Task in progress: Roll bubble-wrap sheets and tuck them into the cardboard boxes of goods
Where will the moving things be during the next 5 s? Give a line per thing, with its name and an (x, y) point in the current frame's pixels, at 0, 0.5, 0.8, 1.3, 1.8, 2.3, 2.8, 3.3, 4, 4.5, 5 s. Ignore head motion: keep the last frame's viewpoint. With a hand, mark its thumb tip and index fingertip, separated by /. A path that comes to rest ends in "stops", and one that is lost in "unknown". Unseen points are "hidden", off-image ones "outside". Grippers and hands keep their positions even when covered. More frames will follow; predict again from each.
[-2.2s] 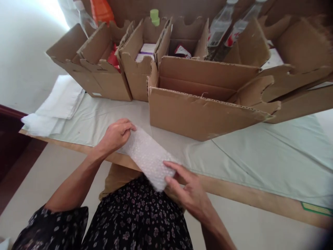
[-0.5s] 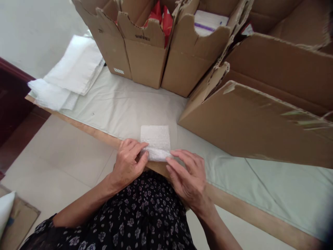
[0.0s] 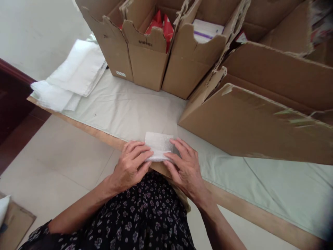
bubble-wrap sheet: (158, 148) (157, 144) (159, 157) (196, 177) outside (265, 83) (233, 92) (267, 62) (222, 148) (228, 140) (251, 134)
cardboard box with red and clear snack bag: (263, 108) (263, 108) (263, 108) (263, 108) (263, 108) (263, 108) (263, 108) outside (276, 156) (288, 133) (327, 127)
left hand: (149, 160)/(156, 155) (147, 145)/(148, 137) (154, 160)/(152, 145) (175, 169)/(179, 145) (226, 108)/(245, 103) (217, 118)/(242, 116) (206, 124)/(199, 88) (233, 151)/(235, 107) (192, 202)/(211, 181) (206, 208)/(244, 191) (235, 208)/(273, 186)
right hand: (167, 159)/(164, 156) (169, 150)/(167, 144) (174, 162)/(169, 157) (207, 185)/(201, 162) outside (218, 99)/(203, 103) outside outside (305, 166)/outside (307, 138)/(324, 114) outside/(315, 118)

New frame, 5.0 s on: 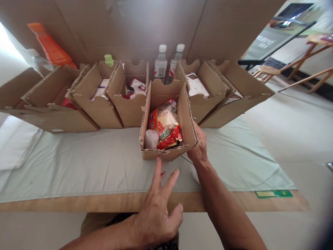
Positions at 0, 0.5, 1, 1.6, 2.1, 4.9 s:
cardboard box with red and clear snack bag: (166, 124) (167, 98) (166, 76) stops
cardboard box with dark red pouch: (130, 96) (130, 96) (130, 96) (125, 100) hidden (140, 126)
left hand: (174, 204)/(177, 170) (182, 146)/(179, 125) (118, 167)/(120, 157) (101, 172)/(104, 165) (116, 174)/(108, 154) outside
right hand: (187, 124)/(179, 115) (193, 125)/(187, 120) (167, 130)/(164, 121) (138, 112)/(137, 112) unknown

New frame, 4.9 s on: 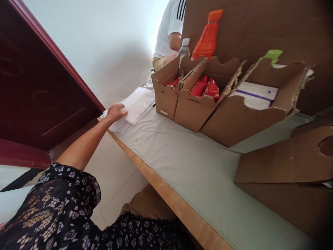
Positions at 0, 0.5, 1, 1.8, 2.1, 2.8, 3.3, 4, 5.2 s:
cardboard box with dark red pouch: (294, 184) (294, 184) outside outside stops
bubble-wrap sheet: (127, 112) (126, 112) (208, 195) (220, 205) (220, 205) (211, 198) (216, 196) (215, 192) (212, 207)
left hand: (129, 108)/(125, 104) (127, 99)/(128, 99) (233, 204)/(226, 181) (234, 193)/(238, 163) (176, 159)/(175, 150) (200, 160)/(207, 145) (195, 213)/(203, 216) (194, 200)/(202, 190) (195, 215)/(203, 214)

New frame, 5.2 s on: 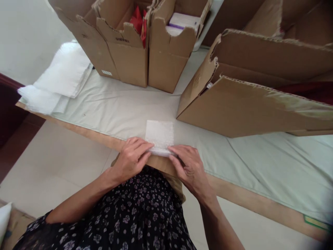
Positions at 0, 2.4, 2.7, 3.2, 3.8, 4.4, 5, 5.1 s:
cardboard box with dark red pouch: (258, 90) (258, 90) (258, 90) (258, 90) (258, 90) (258, 90) (275, 110) (256, 119)
bubble-wrap sheet: (160, 140) (248, 103) (246, 103) (241, 101) (234, 98) (229, 112) (224, 126) (220, 136)
left hand: (149, 151)/(155, 147) (205, 107)/(224, 107) (205, 106)/(226, 105) (205, 108)/(223, 108) (206, 106)/(223, 106) (206, 119)/(198, 83) unknown
right hand: (171, 155)/(166, 149) (267, 107)/(253, 108) unknown

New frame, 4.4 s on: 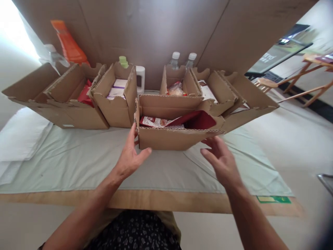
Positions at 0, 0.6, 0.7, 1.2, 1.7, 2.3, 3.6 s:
cardboard box with dark red pouch: (174, 125) (167, 137) (158, 145) (132, 138) (139, 130) (149, 100) (119, 99)
bubble-wrap sheet: (156, 139) (158, 149) (156, 157) (144, 139) (149, 131) (155, 95) hidden
cardboard box with white and purple packs: (117, 96) (117, 96) (117, 96) (117, 96) (117, 96) (117, 96) (114, 127)
right hand: (200, 146)/(204, 133) (190, 162)/(186, 151) (183, 165)/(182, 152) (160, 130)/(162, 113) (164, 117)/(156, 104) (166, 130)/(160, 126) (139, 152)/(134, 154)

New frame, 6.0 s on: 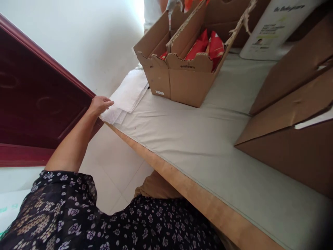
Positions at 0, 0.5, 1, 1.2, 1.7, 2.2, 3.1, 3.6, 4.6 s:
bubble-wrap sheet: (112, 112) (115, 109) (186, 150) (217, 181) (289, 221) (277, 214) (277, 214) (277, 214) (297, 232)
left hand: (112, 103)/(111, 105) (114, 95)/(113, 94) (192, 179)/(191, 175) outside/(264, 244) (261, 239)/(275, 240) (228, 202)/(241, 184) (245, 223)/(263, 202) (213, 199)/(227, 184) (221, 186)/(217, 169)

